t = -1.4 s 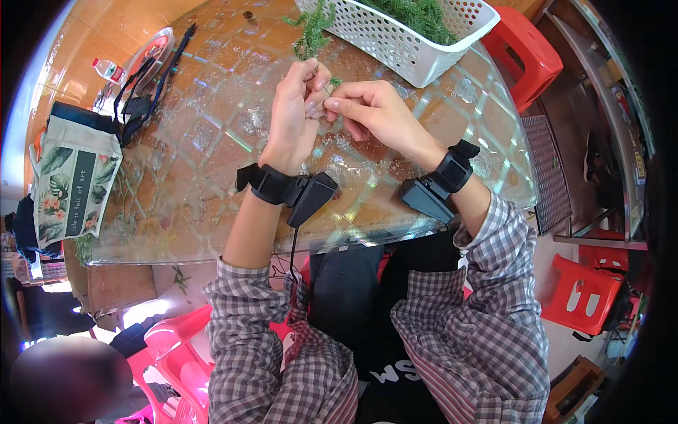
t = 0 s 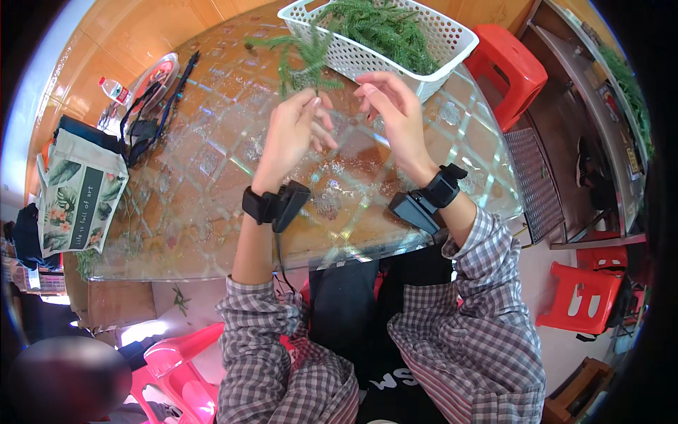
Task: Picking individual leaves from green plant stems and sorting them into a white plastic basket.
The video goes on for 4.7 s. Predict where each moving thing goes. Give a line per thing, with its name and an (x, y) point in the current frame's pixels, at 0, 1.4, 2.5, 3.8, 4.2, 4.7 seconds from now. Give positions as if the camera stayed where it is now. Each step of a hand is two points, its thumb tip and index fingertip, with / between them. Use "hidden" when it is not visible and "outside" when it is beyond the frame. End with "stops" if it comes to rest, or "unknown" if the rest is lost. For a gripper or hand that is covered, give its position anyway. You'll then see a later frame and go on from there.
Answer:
green leafy plant sprig: (308, 59) (334, 105) (332, 105) (342, 109) stops
left hand: (315, 101)/(326, 106) (300, 87)/(297, 86) (309, 93)/(308, 79) (334, 105)/(326, 96) (333, 107)/(326, 98) (323, 110)/(321, 100)
right hand: (368, 88)/(356, 85) (362, 93)/(360, 78) (365, 97)/(364, 84) (361, 101)/(368, 89) stops

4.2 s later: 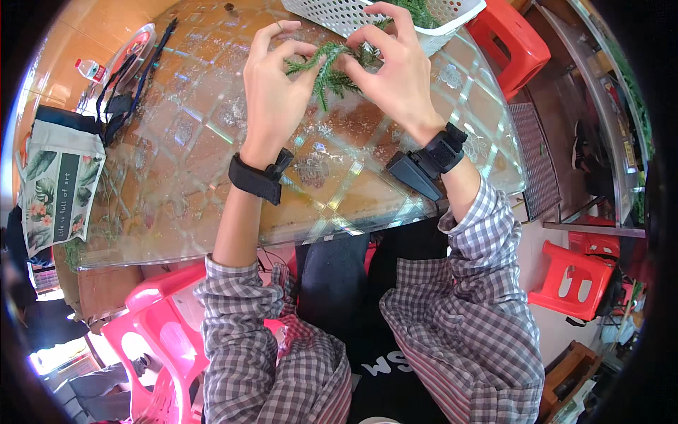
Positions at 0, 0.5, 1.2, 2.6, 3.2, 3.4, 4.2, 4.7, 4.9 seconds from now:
left hand: (320, 62)/(312, 52) (310, 66)/(307, 54) (325, 72)/(314, 60) (316, 76)/(317, 58) (324, 60)/(309, 17) (313, 50)/(296, 20) (314, 59)/(309, 55) stops
right hand: (353, 57)/(360, 41) (358, 57)/(351, 32) (357, 60)/(343, 35) (353, 70)/(340, 43) (349, 63)/(347, 42) (347, 61)/(347, 42) (345, 65)/(345, 39) (345, 57)/(344, 43) (342, 63)/(338, 45)

